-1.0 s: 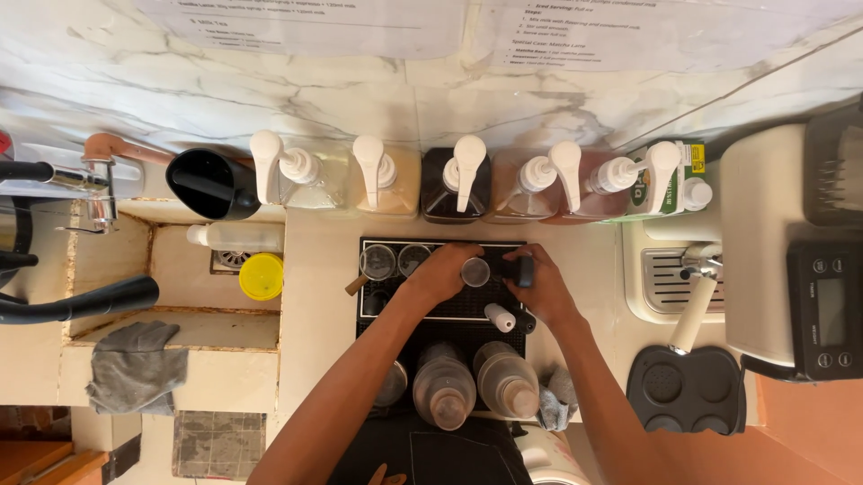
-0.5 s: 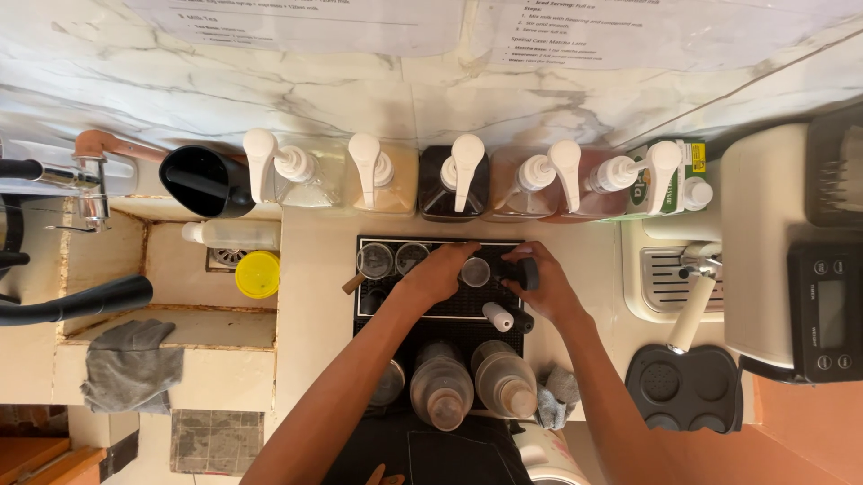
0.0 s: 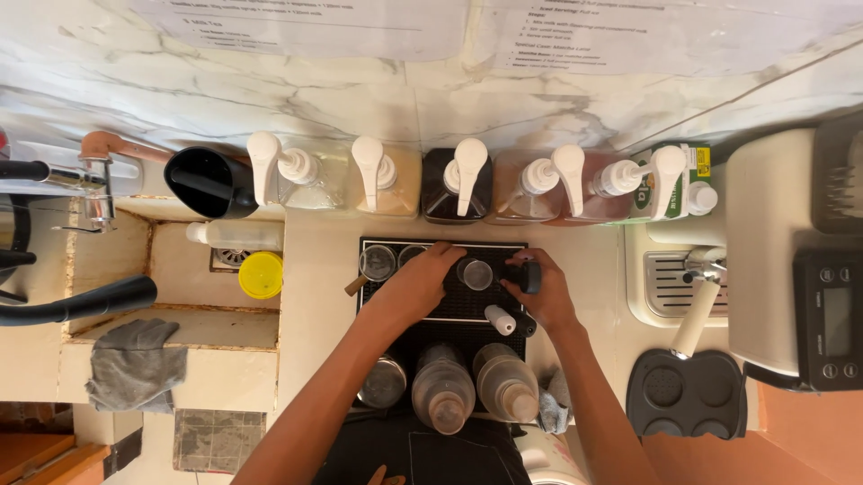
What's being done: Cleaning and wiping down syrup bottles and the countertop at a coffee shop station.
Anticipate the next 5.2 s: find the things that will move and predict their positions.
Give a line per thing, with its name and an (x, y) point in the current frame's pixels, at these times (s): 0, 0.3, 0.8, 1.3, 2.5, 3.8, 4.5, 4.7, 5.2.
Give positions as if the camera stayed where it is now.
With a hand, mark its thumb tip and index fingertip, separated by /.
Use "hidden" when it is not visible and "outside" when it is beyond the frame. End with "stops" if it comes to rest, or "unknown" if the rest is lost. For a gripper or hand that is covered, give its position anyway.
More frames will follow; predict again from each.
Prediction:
left hand: (433, 285)/(462, 253) (380, 330)/(396, 306) (360, 330)/(355, 321) (369, 325)/(363, 301) (370, 325)/(365, 296) (381, 291)/(376, 242) (355, 287)/(359, 247) (337, 291)/(336, 265) (332, 318)/(322, 290)
right hand: (504, 284)/(517, 256) (508, 291)/(521, 260) (581, 309)/(579, 301) (410, 335)/(391, 303) (405, 332)/(396, 305) (408, 289)/(405, 247) (403, 283)/(408, 240) (430, 294)/(430, 268) (635, 350)/(631, 335)

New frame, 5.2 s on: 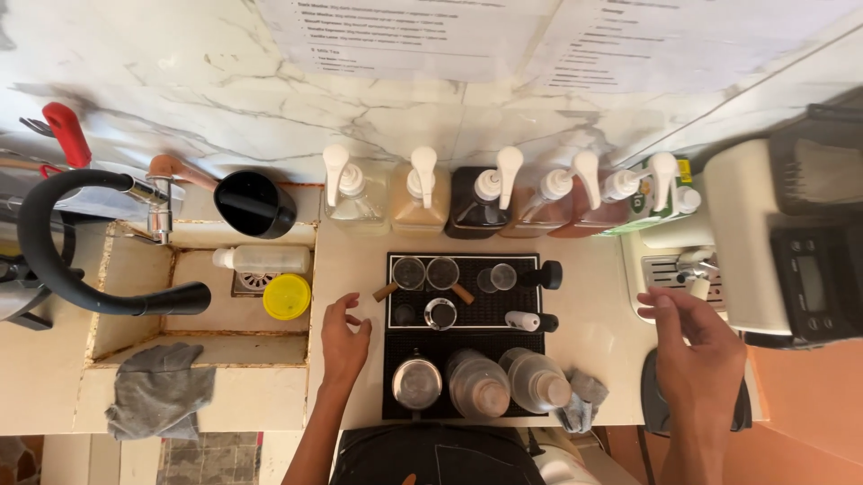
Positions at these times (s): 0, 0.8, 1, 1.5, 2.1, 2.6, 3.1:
left hand: (368, 322)/(358, 295) (375, 385)/(370, 354) (376, 419)/(369, 385) (378, 437)/(372, 406) outside outside outside
right hand: (661, 300)/(655, 292) (599, 423)/(605, 396) (558, 455)/(569, 453) (569, 427)/(574, 419) (395, 435)/(384, 436) unknown

